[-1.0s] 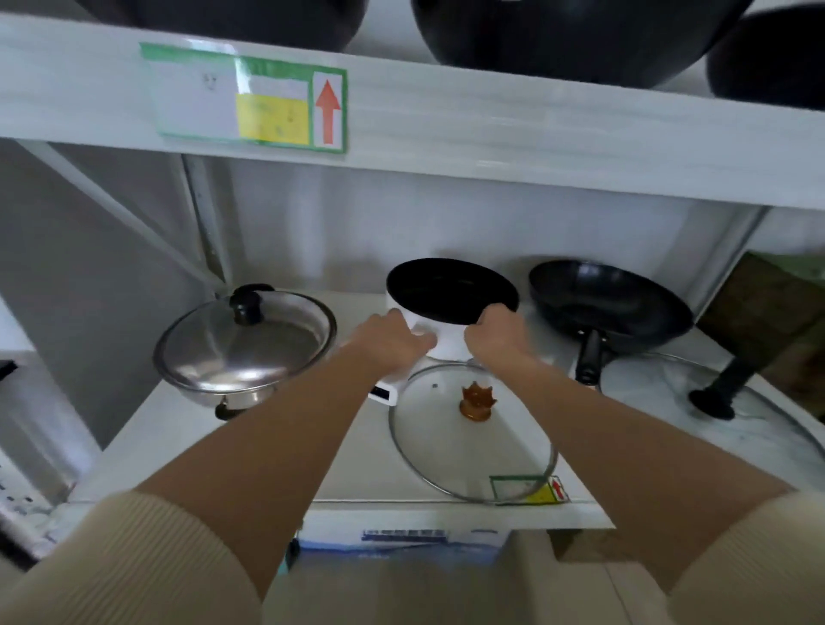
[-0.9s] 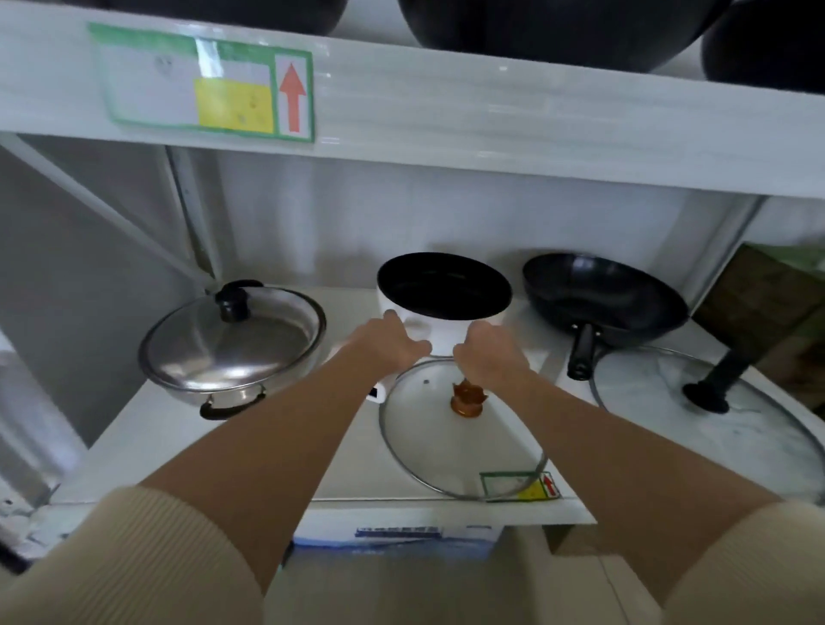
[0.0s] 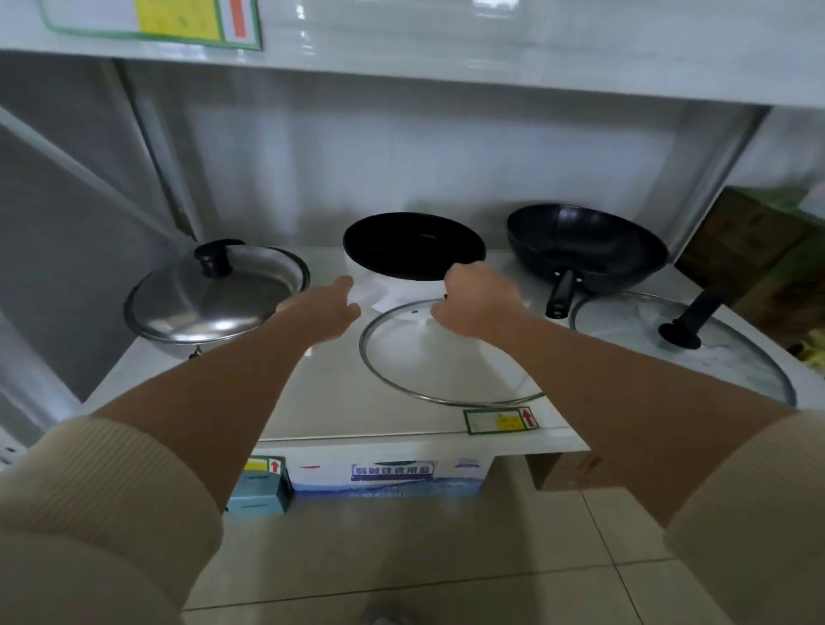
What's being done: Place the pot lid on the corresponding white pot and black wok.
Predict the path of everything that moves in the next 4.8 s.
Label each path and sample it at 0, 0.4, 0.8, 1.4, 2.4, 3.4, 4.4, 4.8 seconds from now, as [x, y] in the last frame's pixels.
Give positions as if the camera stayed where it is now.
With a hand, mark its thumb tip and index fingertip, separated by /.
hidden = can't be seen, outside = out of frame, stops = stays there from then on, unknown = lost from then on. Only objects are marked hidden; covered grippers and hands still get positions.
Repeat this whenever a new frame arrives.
glass lid with gold crown knob: [458, 350] [451, 300] [422, 253] [401, 252] stops
large glass lid with black handle: [679, 348] [679, 348] [679, 348] [679, 348] [679, 348] [679, 348] outside outside
white pot with black interior: [414, 260] [399, 271] [405, 281] [399, 285] stops
left hand: [352, 304]/[346, 286] [336, 315]/[330, 293] [355, 308]/[337, 283] [364, 307]/[344, 270] [354, 297]/[330, 273] [596, 283]/[569, 262] [564, 285]/[552, 277] [560, 292]/[548, 289]
right hand: [448, 302]/[455, 298] [441, 247]/[446, 239] [405, 211]/[418, 206] [390, 216]/[402, 212] [445, 231]/[448, 212] [689, 290]/[691, 278] [746, 314]/[750, 308] [744, 286]/[759, 281]

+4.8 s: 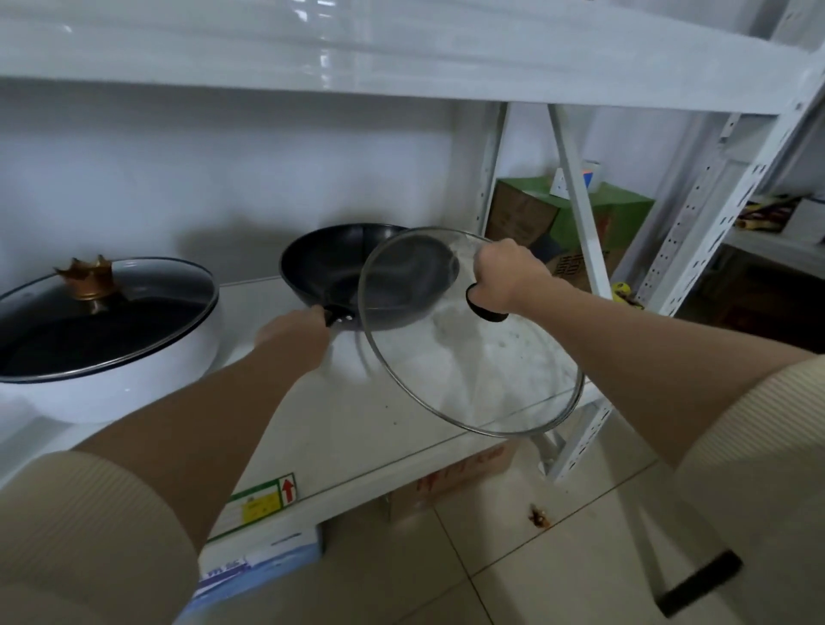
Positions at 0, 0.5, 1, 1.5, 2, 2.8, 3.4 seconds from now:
large glass lid with black handle: [472, 331] [423, 345] [435, 346] [432, 328] [397, 278] [379, 302] [373, 296]
black wok: [369, 273] [370, 272] [371, 273] [369, 273] [376, 290] [372, 311] [371, 310]
left hand: [322, 320]/[315, 318] [307, 332]/[313, 313] [317, 320]/[313, 316] [315, 324]/[312, 320] [280, 337]/[282, 337] [272, 345]/[274, 316] [281, 340]/[278, 307]
right hand: [477, 285]/[485, 278] [423, 303]/[429, 308] [442, 320]/[438, 319] [438, 287]/[424, 278] [385, 233]/[382, 235] [361, 262]/[359, 267] [351, 254]/[347, 253]

